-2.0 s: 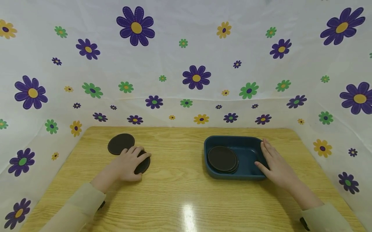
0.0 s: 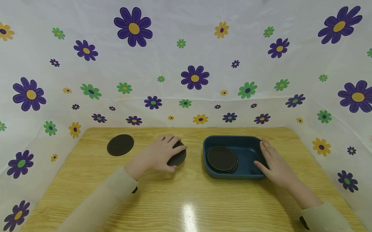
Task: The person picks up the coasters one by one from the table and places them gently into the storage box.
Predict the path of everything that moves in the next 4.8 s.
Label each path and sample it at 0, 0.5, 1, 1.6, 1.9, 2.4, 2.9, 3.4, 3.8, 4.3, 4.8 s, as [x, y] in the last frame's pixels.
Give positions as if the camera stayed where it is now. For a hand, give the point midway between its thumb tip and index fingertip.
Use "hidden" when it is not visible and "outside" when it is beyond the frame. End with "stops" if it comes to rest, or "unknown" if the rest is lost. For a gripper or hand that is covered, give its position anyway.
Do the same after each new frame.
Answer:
round black coaster: [173, 154] [185, 153] [203, 155] [219, 157] [223, 157] stops
left hand: [183, 155] [195, 155] [211, 158] [226, 159] [231, 158] [235, 159] [230, 157] [217, 153] [206, 150] [187, 147] [170, 145]

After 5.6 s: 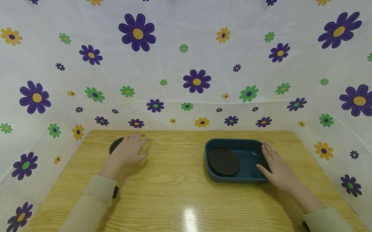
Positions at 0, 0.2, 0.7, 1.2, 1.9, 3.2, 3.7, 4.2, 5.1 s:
round black coaster: [121, 147] [121, 147] [121, 147] [124, 146] [125, 146] [131, 148] [143, 145] [153, 147] [176, 150]
left hand: [152, 144] [147, 144] [140, 143] [137, 143] [137, 144] [143, 146] [154, 146] [165, 147] [187, 152]

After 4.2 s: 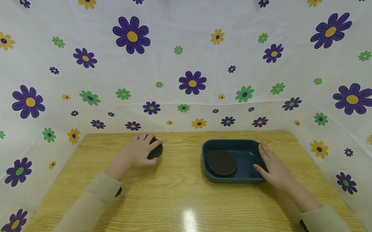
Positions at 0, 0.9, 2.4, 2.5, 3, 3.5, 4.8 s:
round black coaster: [150, 149] [173, 152] [206, 159] [209, 159] [217, 158] [223, 159] [221, 161]
left hand: [162, 149] [184, 153] [216, 161] [218, 162] [226, 160] [232, 160] [216, 157]

